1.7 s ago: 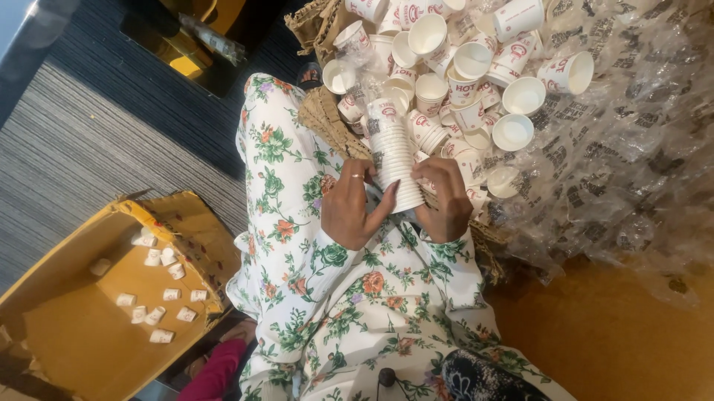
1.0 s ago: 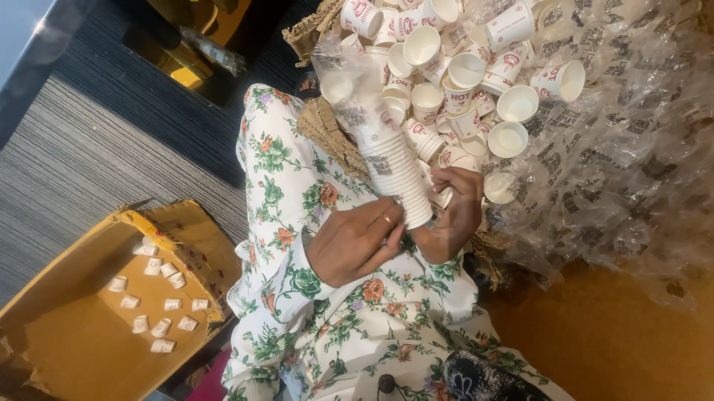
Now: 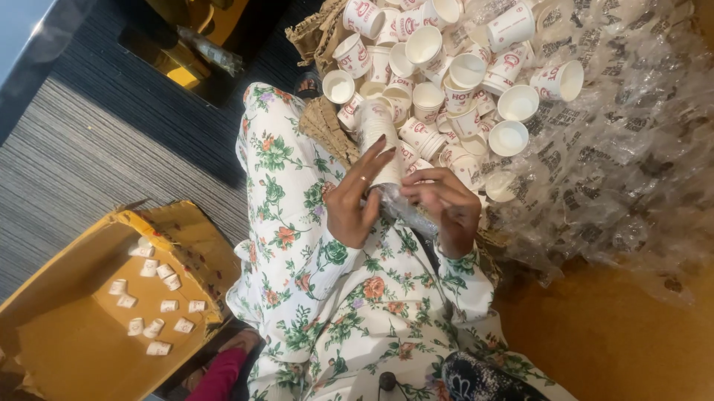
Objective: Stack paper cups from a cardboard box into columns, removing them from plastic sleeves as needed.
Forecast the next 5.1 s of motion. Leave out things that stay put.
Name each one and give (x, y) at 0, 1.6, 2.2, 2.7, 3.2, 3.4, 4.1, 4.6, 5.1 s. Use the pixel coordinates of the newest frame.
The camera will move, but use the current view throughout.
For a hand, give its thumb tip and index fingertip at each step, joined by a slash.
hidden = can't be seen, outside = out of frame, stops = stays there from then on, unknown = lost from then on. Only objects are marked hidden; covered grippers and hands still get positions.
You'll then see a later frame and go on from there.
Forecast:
stack of white paper cups: hidden (432, 138) (437, 168) (374, 193) (362, 203) (354, 196) (354, 197) (349, 192) (362, 194)
white paper cup with red print: (508, 138) (508, 138) (508, 138) (490, 136) hidden hidden hidden hidden hidden
white paper cup with red print: hidden hidden hidden (427, 131) (427, 131) (427, 131) (427, 131) (407, 133) hidden
left hand: (375, 187)/(390, 152) (1, 60)/outside (442, 189)/(447, 136) (376, 191)/(383, 172) (368, 201)/(370, 168) (358, 195)/(368, 176) (359, 201)/(353, 167) (359, 190)/(359, 174) (367, 192)/(371, 161)
right hand: (426, 198)/(411, 186) (429, 152)/(447, 124) (447, 168)/(505, 120) (485, 154)/(487, 150) (391, 173)/(381, 162) (402, 124)/(389, 113) (399, 163)/(384, 147) (409, 151)/(410, 131) (403, 174)/(389, 158)

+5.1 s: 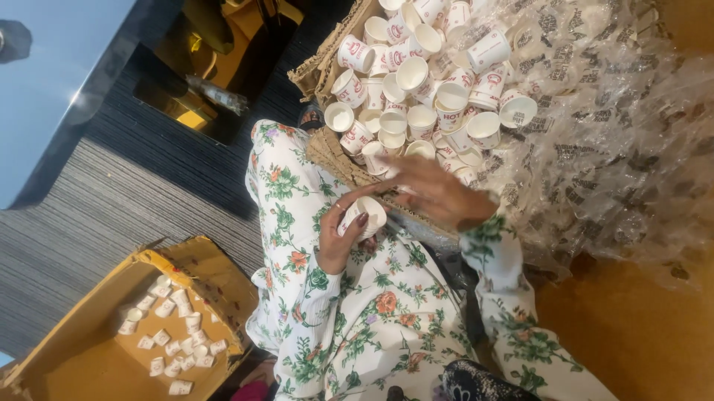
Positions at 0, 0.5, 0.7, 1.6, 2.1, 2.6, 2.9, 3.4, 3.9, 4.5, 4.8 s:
stack of white paper cups: (363, 218) (353, 211) (355, 217) (337, 202) (337, 209) (333, 208) (331, 213) (350, 214) (336, 210) stops
white paper cup with red print: hidden (391, 147) (366, 205) hidden hidden hidden hidden hidden hidden hidden hidden
white paper cup with red print: hidden hidden hidden hidden hidden (358, 141) (333, 200) hidden hidden hidden hidden
white paper cup with red print: (349, 88) (349, 88) (349, 88) (349, 88) (349, 88) (349, 88) (349, 88) (337, 63) (337, 197) hidden hidden
white paper cup with red print: (339, 116) (339, 116) (339, 116) (339, 116) (339, 116) (339, 116) (339, 116) (339, 116) (339, 116) (344, 119) (335, 194)
left hand: (367, 216)/(368, 187) (360, 209)/(349, 175) (360, 215)/(341, 173) (336, 200)/(318, 166) (341, 212)/(333, 179) (338, 210)/(331, 183) (330, 218)/(317, 183) (344, 217)/(348, 196) (328, 213)/(332, 192) (325, 220)/(333, 197) (324, 213)/(329, 193)
right hand: (399, 196)/(385, 182) (408, 164)/(402, 159) (391, 208)/(384, 192) (369, 160)/(366, 156) (371, 156)/(362, 152) (376, 144)/(374, 103) (350, 206)/(330, 173) (333, 77)/(342, 26) (354, 208)/(343, 199) (358, 126)/(353, 118) (355, 192)/(346, 168)

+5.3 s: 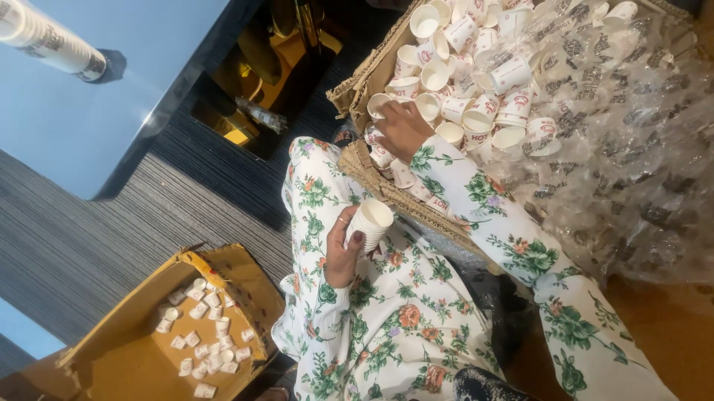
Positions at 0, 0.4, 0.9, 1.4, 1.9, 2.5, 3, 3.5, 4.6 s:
white paper cup with red print: (379, 106) (368, 197) hidden hidden hidden hidden hidden hidden hidden
white paper cup with red print: hidden hidden (386, 152) (369, 209) hidden hidden hidden hidden hidden
white paper cup with red print: hidden hidden hidden (419, 145) (416, 141) (376, 216) hidden hidden hidden
white paper cup with red print: hidden hidden (424, 109) (424, 109) (424, 109) (424, 109) (424, 104) (383, 211) hidden
right hand: (379, 140)/(378, 127) (390, 189)/(381, 171) (394, 156)/(388, 147) (382, 217)/(374, 203) (401, 170)/(402, 148) (389, 226)/(376, 206) (427, 123)/(422, 120) (396, 220)/(389, 216) (411, 185)/(397, 179)

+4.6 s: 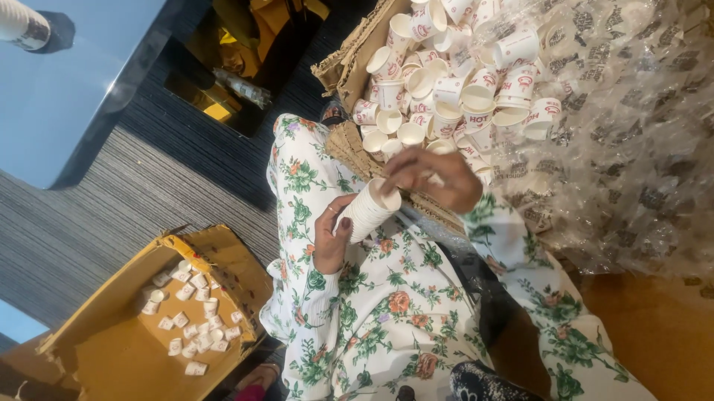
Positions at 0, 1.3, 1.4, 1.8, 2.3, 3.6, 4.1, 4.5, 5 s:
stack of white paper cups: (367, 211) (368, 210) (368, 209) (373, 215) (375, 212) (355, 202) (365, 203) stops
white paper cup with red print: hidden (475, 87) (473, 94) (391, 201) hidden hidden hidden hidden hidden
white paper cup with red print: hidden hidden hidden hidden (385, 94) (385, 94) (385, 94) (393, 123) (384, 185)
left hand: (349, 215)/(358, 201) (347, 216)/(357, 199) (347, 216)/(357, 199) (354, 216)/(362, 202) (350, 221)/(364, 204) (330, 208)/(343, 196) (337, 210)/(351, 198) stops
right hand: (403, 168)/(389, 161) (491, 95)/(475, 82) (489, 89)/(476, 80) (391, 182)/(382, 174) (419, 101)/(409, 95) (413, 145)/(410, 140) (395, 110)/(389, 78) (406, 136)/(403, 129) (408, 176)/(398, 167)

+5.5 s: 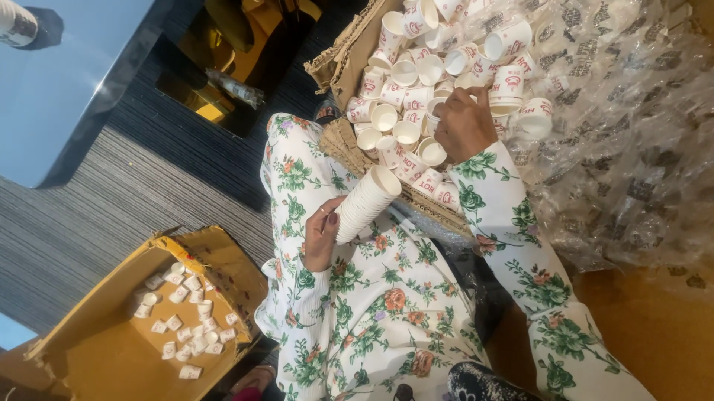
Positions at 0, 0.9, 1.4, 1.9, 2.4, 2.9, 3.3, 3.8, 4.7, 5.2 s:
stack of white paper cups: (365, 204) (388, 212) (471, 215) (682, 217) (613, 216) (487, 242) (460, 250) (449, 234) (433, 205) (411, 185)
clear printed plastic sleeve: hidden hidden hidden (553, 127) (453, 94) (435, 121) (438, 134) (401, 143) (402, 127) (389, 155)
left hand: (335, 212)/(349, 200) (349, 211)/(364, 204) (411, 141)/(420, 120) (546, 115)/(529, 132) (422, 124)/(424, 106) (410, 169)/(419, 146) (405, 189)/(422, 157) (399, 214)/(440, 170) (436, 209)/(440, 187) (425, 188)/(429, 177)
right hand: (441, 125)/(439, 117) (429, 218)/(428, 206) (479, 209)/(449, 177) (688, 235)/(659, 173) (638, 246)/(627, 186) (478, 255)/(484, 202) (453, 294)/(447, 215) (439, 270)/(446, 202) (442, 247)/(450, 188) (438, 220)/(436, 185)

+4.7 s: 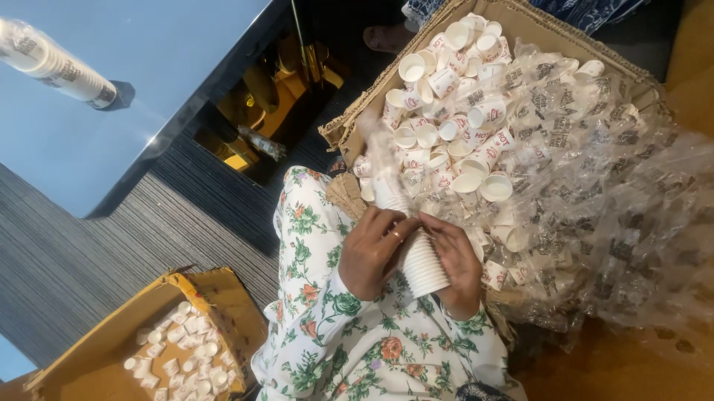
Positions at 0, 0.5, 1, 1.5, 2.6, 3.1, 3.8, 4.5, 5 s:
stack of white paper cups: (411, 236) (395, 219) (398, 207) (400, 215) (390, 211) (402, 213) (225, 146) (189, 99) (165, 66)
clear printed plastic sleeve: (383, 165) (376, 191) (384, 182) (385, 196) (390, 212) (400, 214) (214, 144) hidden hidden
left hand: (411, 238)/(413, 217) (404, 220)/(409, 211) (374, 218)/(354, 194) (382, 238)/(386, 219) (392, 252)/(400, 222) (395, 254)/(408, 226) (273, 181)/(262, 167) unknown
right hand: (417, 275)/(427, 222) (421, 255)/(420, 222) (410, 251)/(425, 210) (421, 252)/(432, 218) (420, 252)/(417, 222) (412, 255)/(416, 236) (421, 378)/(422, 362) unknown

